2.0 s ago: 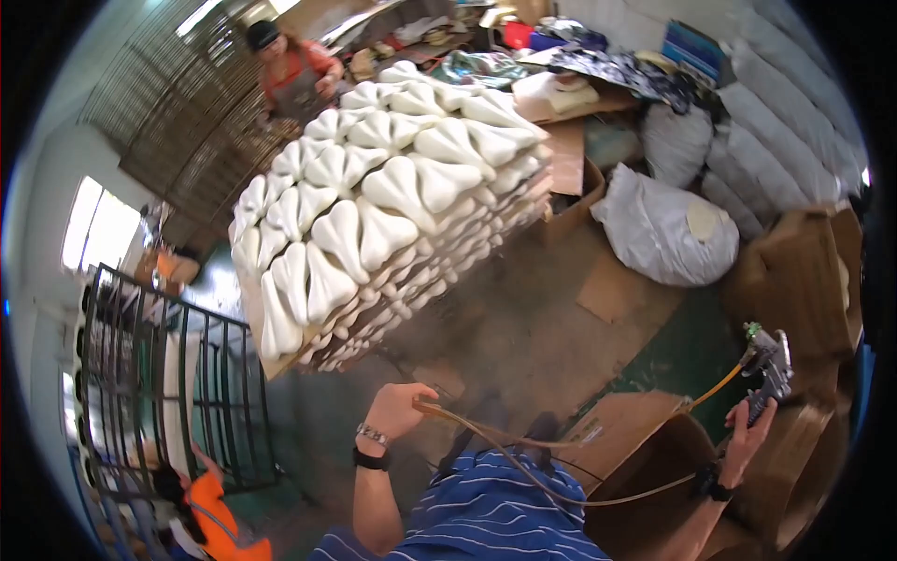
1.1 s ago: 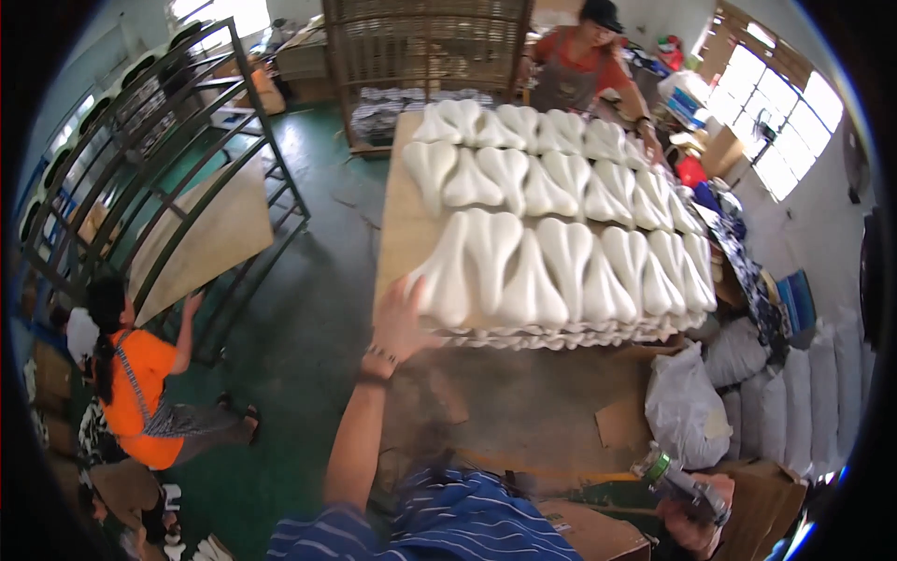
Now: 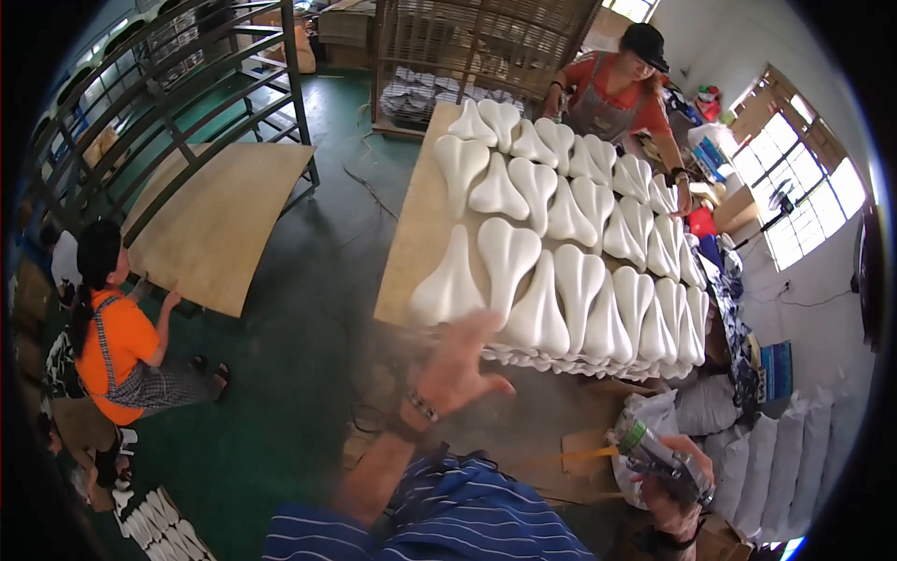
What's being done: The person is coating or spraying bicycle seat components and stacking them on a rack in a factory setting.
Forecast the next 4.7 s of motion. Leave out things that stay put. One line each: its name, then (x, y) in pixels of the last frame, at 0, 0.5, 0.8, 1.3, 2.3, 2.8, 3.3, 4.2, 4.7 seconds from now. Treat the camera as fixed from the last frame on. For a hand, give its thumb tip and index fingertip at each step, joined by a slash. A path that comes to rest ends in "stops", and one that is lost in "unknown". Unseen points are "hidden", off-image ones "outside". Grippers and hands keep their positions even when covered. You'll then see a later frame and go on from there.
metal spray gun with green nozzle: (659, 454) (799, 364) (801, 398) (670, 463) (700, 448) (675, 502) (715, 529) (792, 426) (803, 400)
yellow spray gun hoses: (589, 456) (615, 439) (553, 432) (480, 428) (538, 454) (527, 484) (606, 518) (727, 449) (741, 435)
left hand: (508, 393)/(495, 314) (578, 479)/(579, 474) (462, 427)/(455, 421) (467, 432)/(450, 430) (490, 457)/(465, 454) (493, 478)/(469, 472) (552, 504)/(529, 497) (682, 471)/(664, 466) (700, 457)/(682, 455)
right hand: (646, 475)/(645, 461) (757, 424)/(772, 366) (792, 421)/(796, 370) (667, 485)/(663, 421) (675, 489)/(703, 408) (656, 541)/(679, 468) (705, 549)/(730, 505) (789, 439)/(794, 413) (801, 411)/(805, 389)

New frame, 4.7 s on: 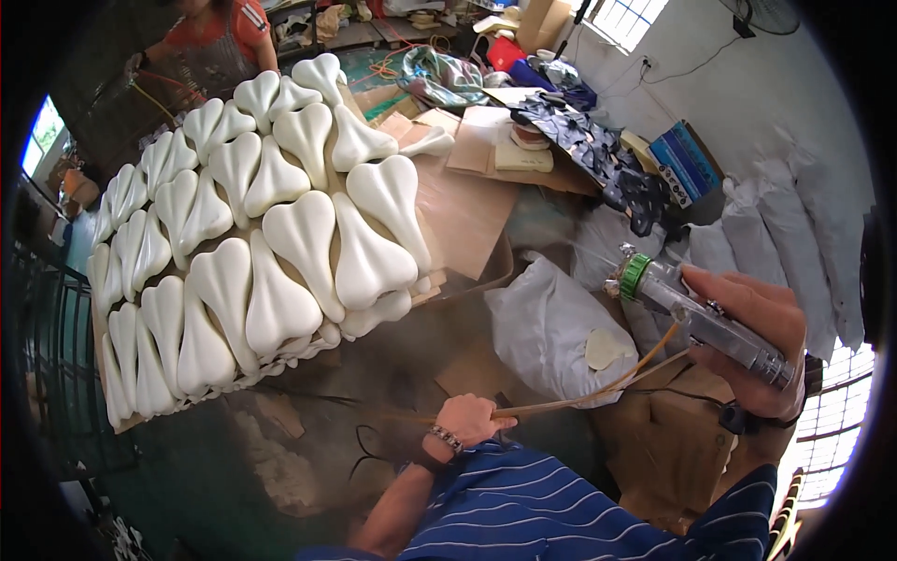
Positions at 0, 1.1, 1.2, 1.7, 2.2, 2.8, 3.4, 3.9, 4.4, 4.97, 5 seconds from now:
metal spray gun with green nozzle: (701, 317) (634, 379) (630, 408) (665, 418) (540, 482) outside outside outside (127, 532) hidden hidden
yellow spray gun hoses: (540, 408) (515, 415) (514, 419) (523, 454) (495, 472) (421, 514) (392, 541) outside (250, 558) outside outside
left hand: (515, 422)/(485, 421) (509, 427)/(481, 429) (507, 431)/(480, 433) (513, 450)/(485, 452) (503, 463)/(479, 467) (455, 498)/(436, 492) (437, 516)/(421, 508) (409, 538)/(396, 527) (314, 557)/(309, 544) outside/(293, 551) outside/(292, 551)
right hand: (696, 365)/(694, 269) (629, 467)/(627, 325) (622, 485)/(621, 354) (656, 460)/(656, 358) (549, 502)/(496, 436) outside/(333, 498) outside/(298, 539) outside (143, 551)/(111, 497) unknown

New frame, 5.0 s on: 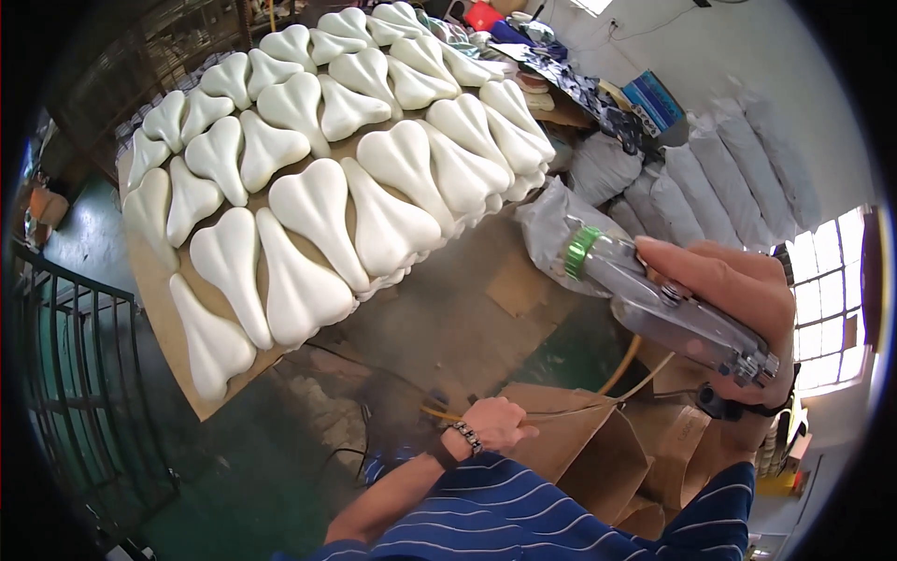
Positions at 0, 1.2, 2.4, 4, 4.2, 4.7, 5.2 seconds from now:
metal spray gun with green nozzle: (664, 304) (640, 473) (435, 556) (300, 523) (270, 530) outside outside
yellow spray gun hoses: (561, 412) (524, 491) (359, 540) (294, 547) (285, 548) (283, 551) (322, 559)
left hand: (534, 431)/(514, 429) (526, 448)/(512, 447) (492, 465)/(469, 461) (483, 464)/(455, 461) stops
right hand: (660, 343)/(654, 245) (628, 508)/(633, 419) outside/(421, 471) (330, 531)/(238, 460) outside/(243, 452) outside/(226, 519) outside

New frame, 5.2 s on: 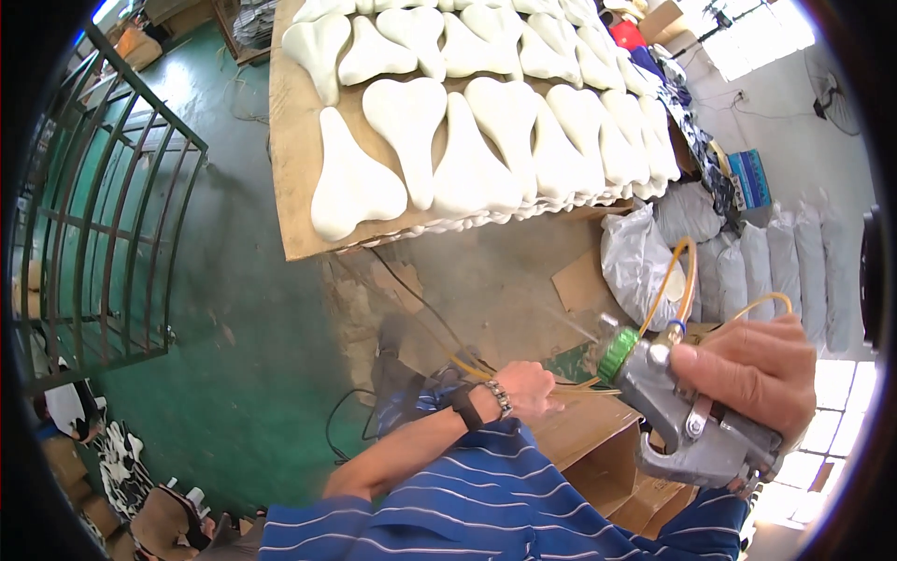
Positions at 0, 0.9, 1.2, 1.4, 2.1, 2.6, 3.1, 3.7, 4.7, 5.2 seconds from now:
metal spray gun with green nozzle: (684, 410) (607, 481) hidden hidden hidden hidden hidden hidden hidden hidden
yellow spray gun hoses: (575, 388) (598, 410) (577, 384) (594, 413) (594, 334) hidden hidden hidden hidden hidden
plywood board of white saddles: (462, 81) (462, 81) (462, 81) (462, 81) (462, 81) (491, 91) (448, 107) (440, 99) stops
left hand: (557, 403)/(534, 392) (496, 316)/(495, 306) (572, 349)/(585, 336) (581, 400)/(595, 386) (545, 264)/(540, 253) (434, 221)/(440, 224) (458, 236)/(466, 241) (468, 221)/(481, 224) (497, 211)/(489, 215) (363, 61)/(320, 52)
right hand: (671, 447)/(684, 342) (608, 482)/(602, 477) (563, 485)/(560, 480) (573, 481)/(571, 479) (599, 387)/(594, 396) (632, 252)/(624, 259) (677, 181)/(670, 186) (664, 171)/(653, 177) stops

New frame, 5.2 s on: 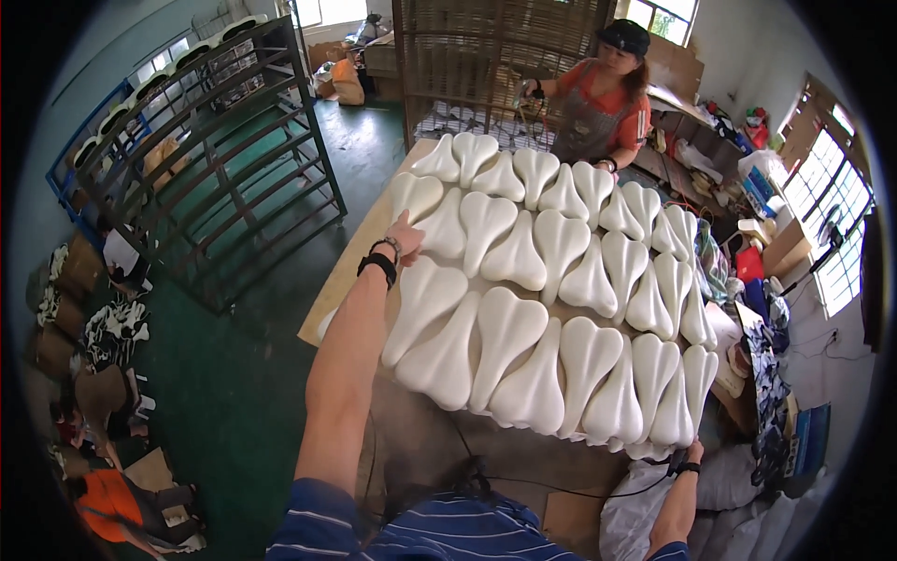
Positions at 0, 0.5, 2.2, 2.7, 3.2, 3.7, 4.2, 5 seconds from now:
white foam bicycle saddle: (331, 323) (331, 323) (331, 323) (331, 323) (330, 330) (200, 300) (122, 188) (122, 160)
plywood board of white saddles: (533, 288) (528, 291) (553, 298) (551, 294) (523, 280) (476, 238) (307, 145) (225, 133)
left hand: (422, 235)/(403, 210) (460, 376)/(463, 382) (446, 400)/(441, 398) (436, 397)/(432, 393) (449, 395)/(456, 405) (370, 372)/(370, 382) (163, 230)/(166, 244) (139, 196)/(144, 195)
right hand: (694, 430)/(686, 434) (696, 431)/(685, 435) (683, 436)/(675, 436) (682, 433)/(674, 437) (704, 424)/(694, 433) (769, 382)/(757, 389) (611, 322)/(603, 323) (369, 201)/(367, 198)

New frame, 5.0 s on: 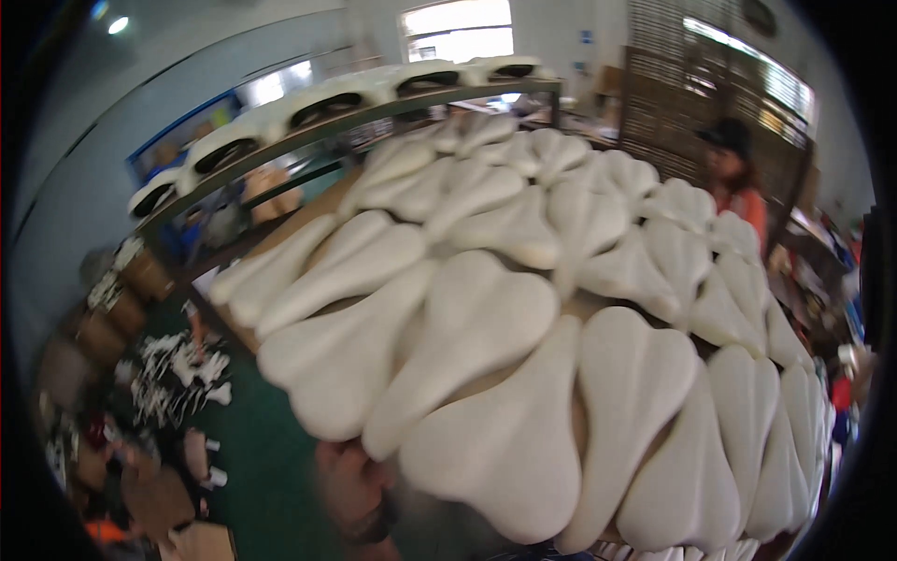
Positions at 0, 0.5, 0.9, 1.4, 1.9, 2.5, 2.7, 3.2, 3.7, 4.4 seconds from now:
white foam bicycle saddle: (266, 278) (258, 236) (280, 267) (254, 295) (245, 257) (213, 249) (208, 253) (211, 248) (218, 250) (209, 236)
plywood board of white saddles: (533, 288) (478, 276) (561, 301) (608, 320) (643, 352) (488, 344) (482, 324) (474, 328) (457, 328) (446, 305)
left hand: (370, 438)/(380, 431) (330, 379)/(343, 388) (305, 382)/(319, 371) (405, 481)/(391, 447) (305, 437)/(319, 405) (252, 405)/(263, 380) (247, 403)/(257, 378) (268, 395)/(275, 381) (257, 381)/(270, 375) (242, 369)/(253, 359)
right hand: (778, 487)/(774, 482) (738, 450)/(732, 444) (731, 498)/(726, 490) (747, 508)/(742, 492) (698, 548)/(688, 532) outside/(631, 544) (615, 551)/(623, 534) (632, 516)/(637, 494) (620, 520)/(621, 495) (597, 519)/(597, 495)

